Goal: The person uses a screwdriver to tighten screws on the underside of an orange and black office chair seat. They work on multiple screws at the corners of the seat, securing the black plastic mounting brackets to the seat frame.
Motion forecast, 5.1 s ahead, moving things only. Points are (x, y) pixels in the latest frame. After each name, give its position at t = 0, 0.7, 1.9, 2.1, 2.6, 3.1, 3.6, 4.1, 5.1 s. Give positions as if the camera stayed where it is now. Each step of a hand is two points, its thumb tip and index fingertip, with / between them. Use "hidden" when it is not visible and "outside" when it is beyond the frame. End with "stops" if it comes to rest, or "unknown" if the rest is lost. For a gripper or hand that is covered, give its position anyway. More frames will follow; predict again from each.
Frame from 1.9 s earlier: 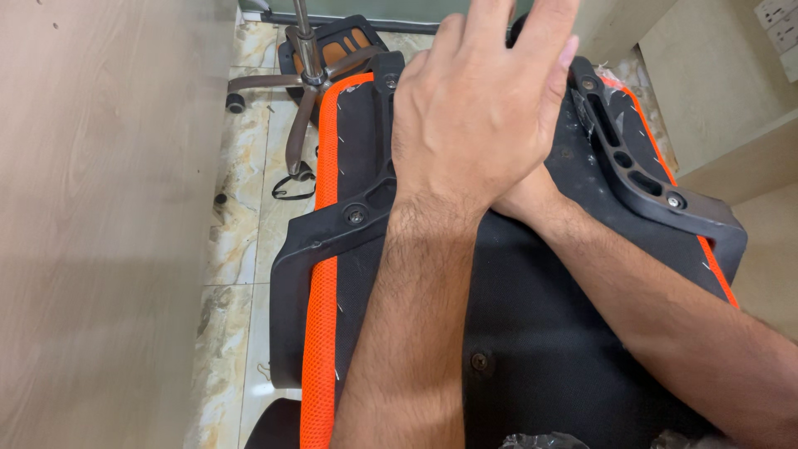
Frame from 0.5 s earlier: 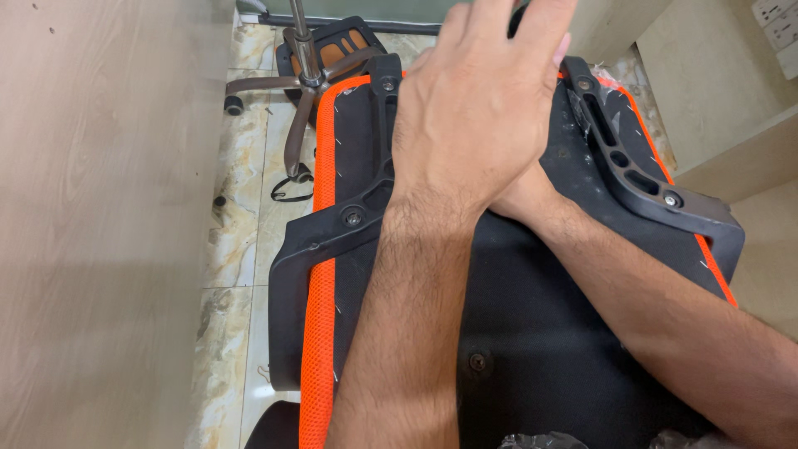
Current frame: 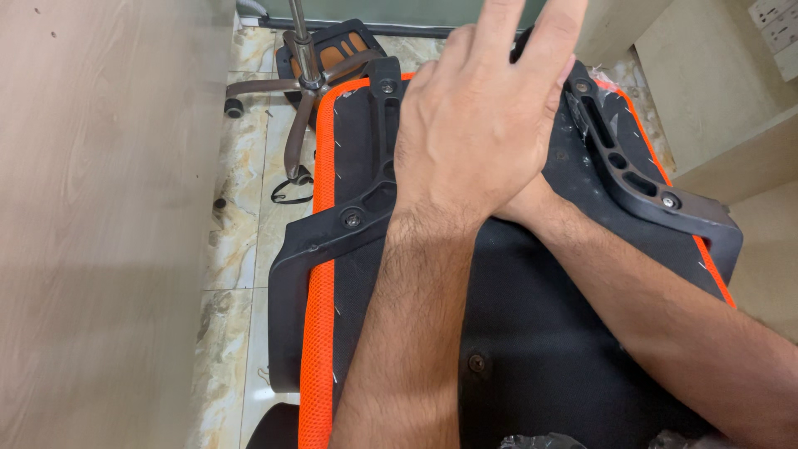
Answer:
black and red screwdriver: (520, 45) (535, 43) (509, 32) (520, 39) (538, 47) (514, 51) (520, 60) (535, 60) (519, 46)
left hand: (548, 75)/outside (546, 77)/(571, 15) (560, 51)/outside (548, 63)/outside (549, 81)/(580, 5) (553, 80)/(555, 16) (575, 90)/(556, 16) (555, 96)/(578, 15) (545, 82)/(572, 11)

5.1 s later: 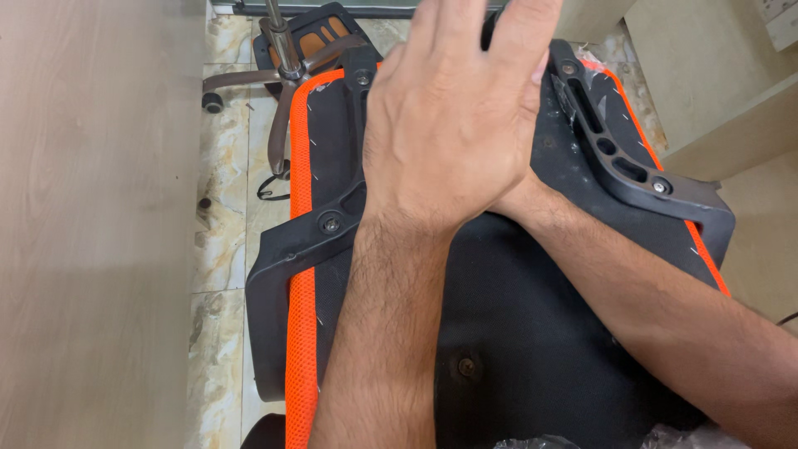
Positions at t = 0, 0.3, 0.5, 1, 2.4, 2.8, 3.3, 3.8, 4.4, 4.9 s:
black and red screwdriver: (490, 31) (466, 40) hidden hidden hidden hidden (502, 77) (377, 165) (364, 182) (367, 185)
left hand: (520, 68)/outside (523, 67)/outside (524, 72)/outside (511, 66)/outside (496, 102)/(476, 4) (535, 97)/(505, 7) (545, 86)/(493, 8) (323, 134)/(279, 113) (298, 169)/(273, 151) (295, 174)/(276, 158)
right hand: (426, 173)/(429, 132) (420, 159)/(424, 115) (420, 156)/(425, 107) (417, 148)/(422, 102) (429, 143)/(422, 118) (423, 158)/(424, 121) (427, 157)/(428, 122) (424, 179)/(430, 146) (421, 176)/(420, 146) (423, 165)/(420, 151)

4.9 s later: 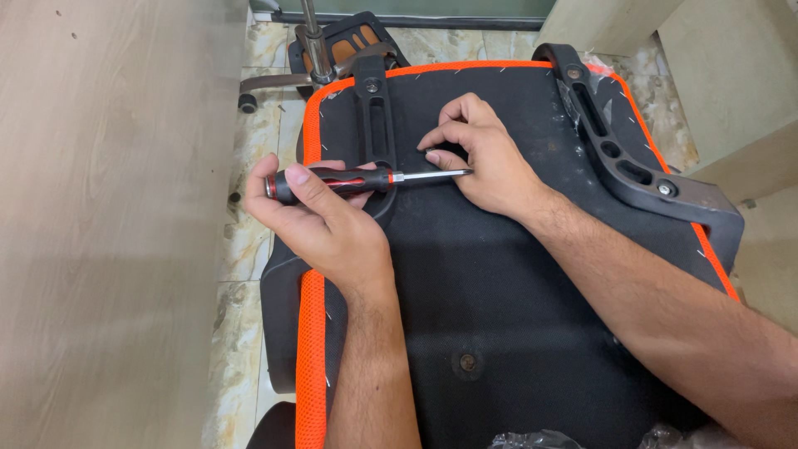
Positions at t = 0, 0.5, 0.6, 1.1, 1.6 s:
left hand: (295, 169)/(279, 154) (314, 160)/(290, 144) (316, 160)/(291, 144) (303, 164)/(281, 147) (308, 162)/(286, 147)

